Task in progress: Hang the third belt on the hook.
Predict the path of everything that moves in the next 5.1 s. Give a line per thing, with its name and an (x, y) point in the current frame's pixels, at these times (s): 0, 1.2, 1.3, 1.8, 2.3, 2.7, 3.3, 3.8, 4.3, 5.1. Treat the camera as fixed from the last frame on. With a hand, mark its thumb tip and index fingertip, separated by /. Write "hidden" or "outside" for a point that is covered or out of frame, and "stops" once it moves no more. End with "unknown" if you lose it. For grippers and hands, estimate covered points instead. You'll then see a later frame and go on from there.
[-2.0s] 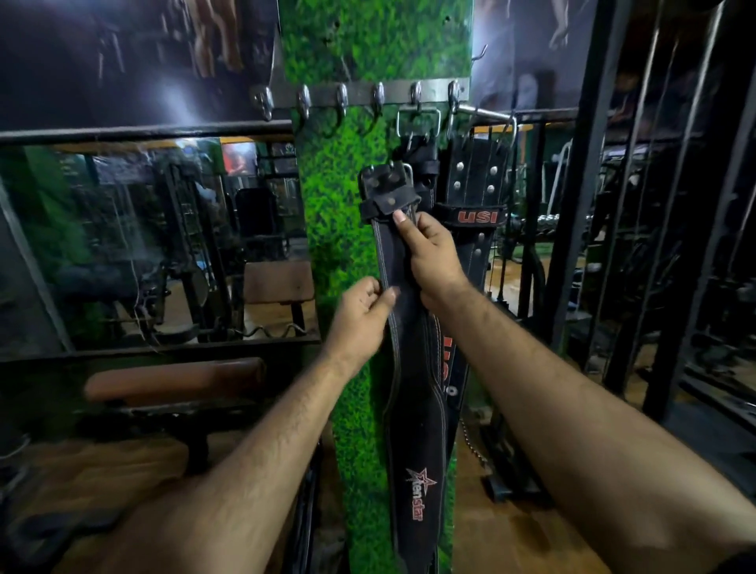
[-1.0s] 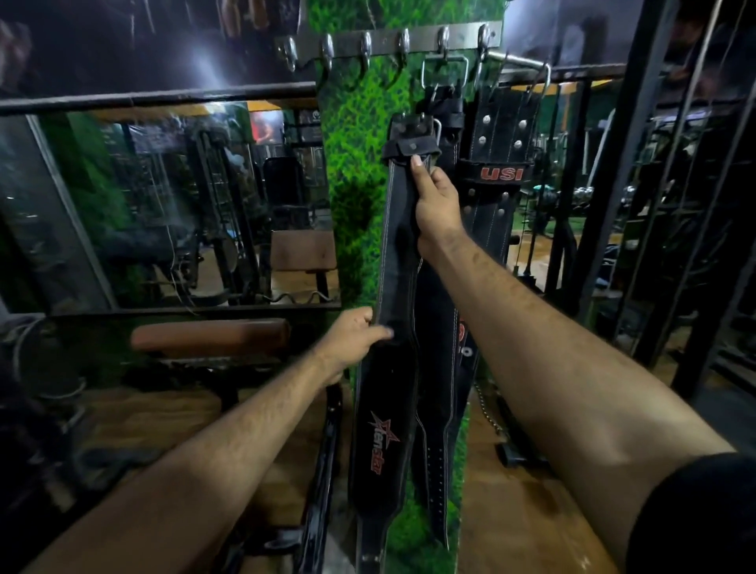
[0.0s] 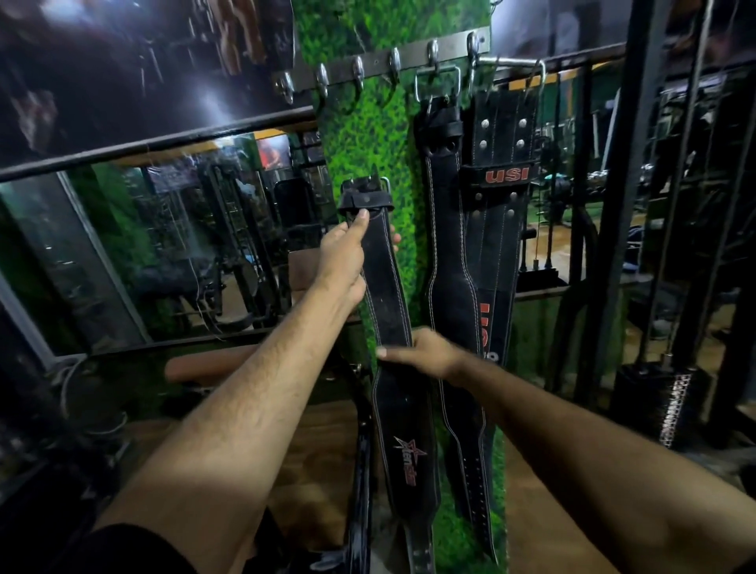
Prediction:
black Tenstar leather belt with red star logo: (399, 385) (392, 411) (388, 412) (385, 424) (411, 416) (425, 393) (424, 330) (426, 336) (433, 339) (429, 355)
left hand: (369, 217)/(384, 225) (373, 255)/(374, 253) (379, 258)/(382, 251) (378, 262)/(370, 252) (353, 204)/(361, 229) (370, 172)/(382, 183) (379, 79)/(381, 94) (378, 103)/(392, 118) (414, 198)/(414, 209) (421, 357)/(423, 355)
right hand: (373, 353)/(384, 359) (401, 277)/(404, 265) (408, 258)/(398, 254) (385, 242)/(402, 251) (381, 231)/(374, 219) (398, 187)/(396, 191) (400, 87)/(404, 101) (410, 108)/(413, 110) (410, 217)/(423, 236) (422, 372)/(423, 368)

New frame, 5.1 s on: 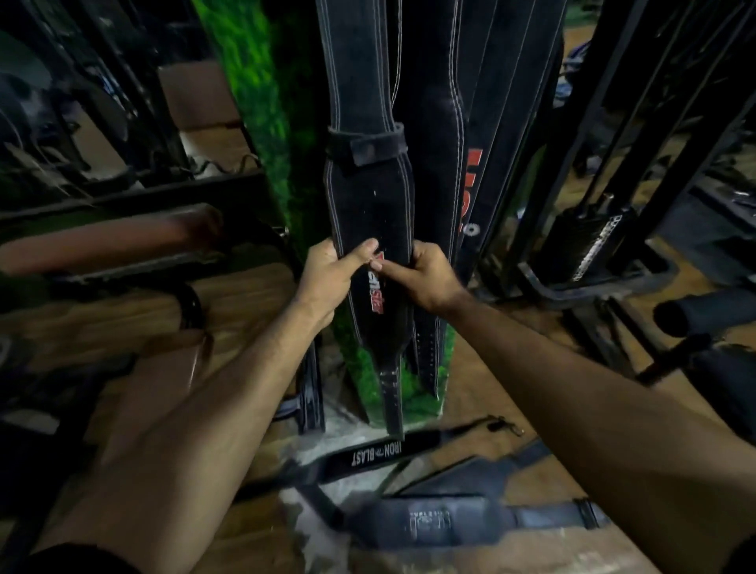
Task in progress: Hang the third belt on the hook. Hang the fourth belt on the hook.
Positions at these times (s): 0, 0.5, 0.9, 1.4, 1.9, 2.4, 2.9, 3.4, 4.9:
black Tenstar leather belt with red star logo: (371, 219) (386, 227) (388, 264) (388, 378) stops
black Iron Blast belt with white stitching: (372, 453) (372, 453) (372, 453) (372, 453) (372, 453) (372, 453) (376, 458) (376, 449) (427, 471)
left hand: (371, 245)/(374, 242) (394, 339)/(393, 347) (401, 385)/(381, 407) (404, 488)/(401, 497) (416, 479)/(420, 483) (426, 455)/(426, 454) (426, 442)/(417, 432) (423, 430)/(413, 417) (356, 319)/(380, 337)
right hand: (373, 266)/(374, 258) (386, 348)/(388, 342) (396, 398)/(422, 410) (424, 482)/(424, 484) (445, 477)/(441, 482) (442, 462)/(439, 463) (429, 445)/(428, 454) (433, 444)/(425, 444) (397, 357)/(395, 369)

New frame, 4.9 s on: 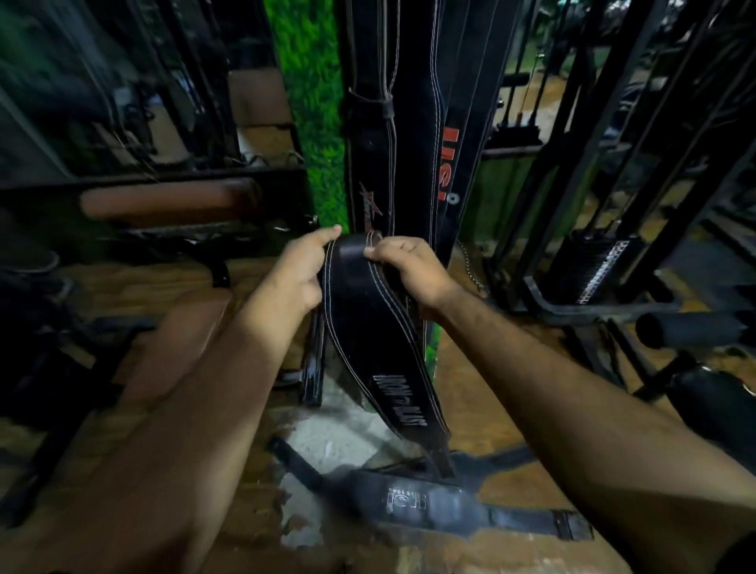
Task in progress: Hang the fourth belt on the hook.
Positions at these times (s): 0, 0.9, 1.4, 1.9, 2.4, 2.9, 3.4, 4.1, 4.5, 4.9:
black Iron Blast belt with white stitching: (384, 367) (361, 366) (391, 375) (382, 314) (325, 185) (330, 126) (347, 154) (342, 181) (355, 194) (335, 202)
left hand: (341, 226)/(358, 244) (345, 203)/(351, 202) (339, 189)/(343, 167) (332, 111)/(336, 109) outside outside (337, 6)/(326, 25) (322, 72)/(333, 51) outside outside
right hand: (364, 250)/(364, 266) (376, 202)/(405, 225) (378, 195)/(376, 189) (343, 74)/(336, 76) outside outside outside outside outside (312, 153)/(329, 145)

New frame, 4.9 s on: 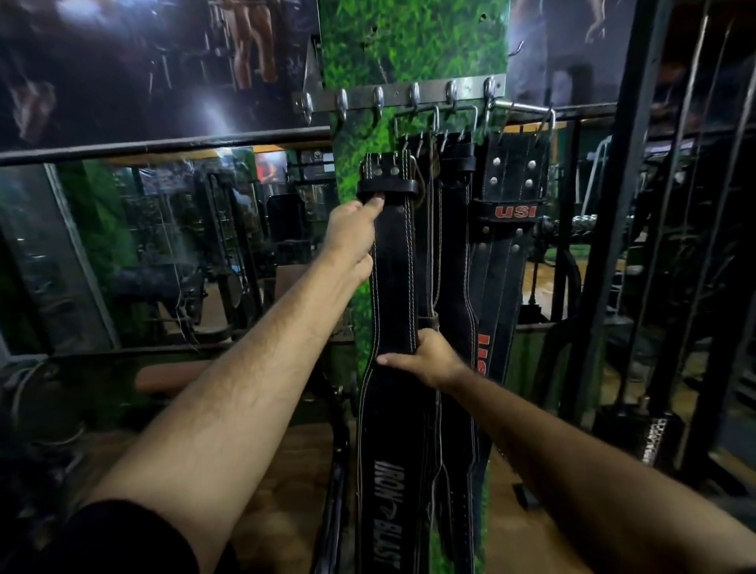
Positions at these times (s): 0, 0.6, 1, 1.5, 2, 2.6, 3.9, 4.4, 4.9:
black Iron Blast belt with white stitching: (395, 402) (391, 411) (365, 409) (345, 431) (381, 412) (413, 343) (387, 366) (390, 378) (394, 410)
left hand: (384, 204)/(383, 205) (363, 220)/(365, 220) (332, 242)/(337, 231) (322, 262)/(321, 251) (344, 185)/(359, 195) (363, 104)/(371, 128) (384, 282)/(371, 295) (386, 390)/(385, 382) (395, 468)/(391, 468)
right hand: (381, 365)/(394, 358) (372, 383)/(389, 372) (367, 270)/(366, 287) (341, 242)/(346, 250) (368, 193)/(370, 210) (388, 110)/(399, 138) (386, 288)/(396, 301) (392, 394)/(393, 389) (399, 471)/(400, 478)

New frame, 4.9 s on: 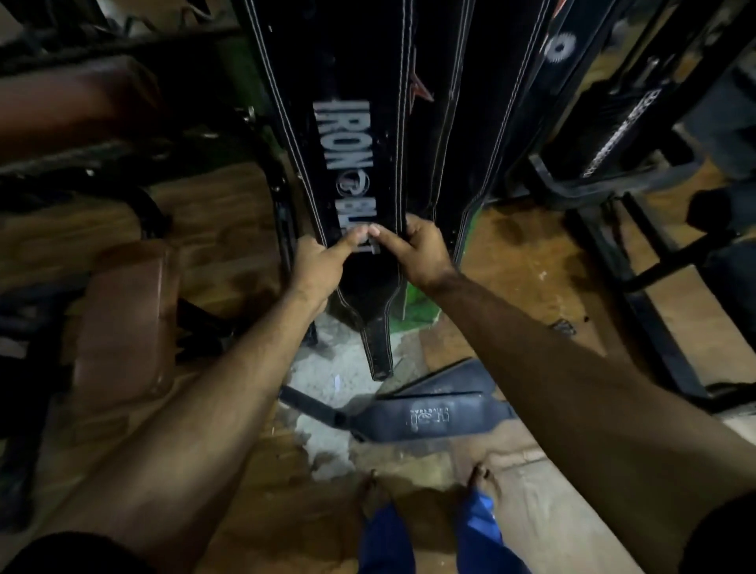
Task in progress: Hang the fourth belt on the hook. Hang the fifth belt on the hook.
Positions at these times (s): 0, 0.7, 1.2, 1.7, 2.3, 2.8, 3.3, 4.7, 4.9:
black Iron Blast belt with white stitching: (345, 136) (384, 264) stops
wide black USI Universal belt: (429, 418) (429, 418) (429, 418) (453, 426) (461, 425) (468, 408) (478, 400) (434, 474) (433, 471)
left hand: (365, 231)/(358, 228) (376, 306)/(369, 323) (456, 412)/(454, 418) (479, 418)/(473, 405) (492, 412)/(480, 407) (503, 378)/(494, 374) (498, 326)/(503, 315) unknown
right hand: (372, 232)/(374, 239) (395, 307)/(402, 315) (477, 399)/(477, 409) (485, 420)/(481, 429) (502, 427)/(491, 432) (529, 393)/(518, 396) (568, 315)/(549, 307) unknown

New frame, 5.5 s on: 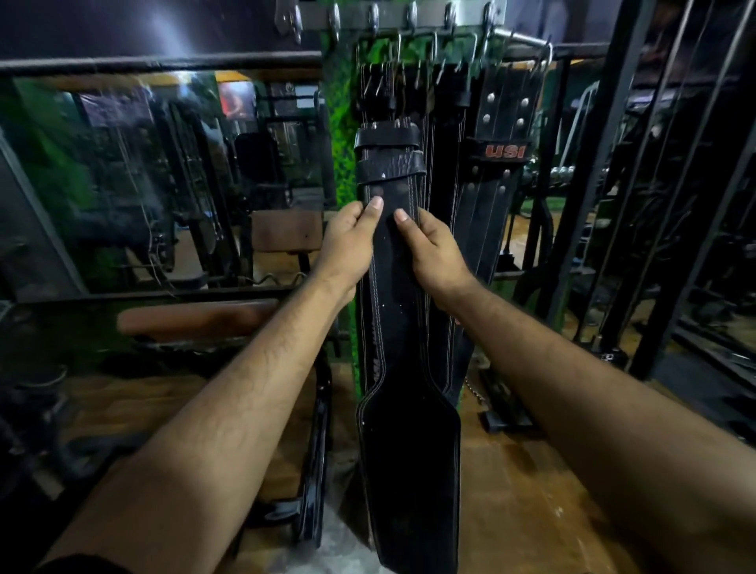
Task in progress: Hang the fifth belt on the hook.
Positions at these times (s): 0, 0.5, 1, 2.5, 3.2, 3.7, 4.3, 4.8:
wide black USI Universal belt: (408, 420) (408, 361) (389, 378) (401, 382) (382, 400) (341, 412) (362, 362) (363, 291)
left hand: (380, 200)/(383, 223) (404, 227)/(400, 235) (397, 259)/(402, 251) (370, 178)/(370, 197) (357, 202)/(356, 219) (342, 231)/(350, 225) (335, 145)/(339, 156) (314, 58)/(317, 59)
right hand: (395, 214)/(390, 235) (419, 151)/(413, 187) (420, 179)/(405, 198) (380, 362)/(394, 354) (356, 373)/(369, 368) (347, 204)/(348, 215) (361, 184)/(367, 164) (339, 83)/(346, 56)

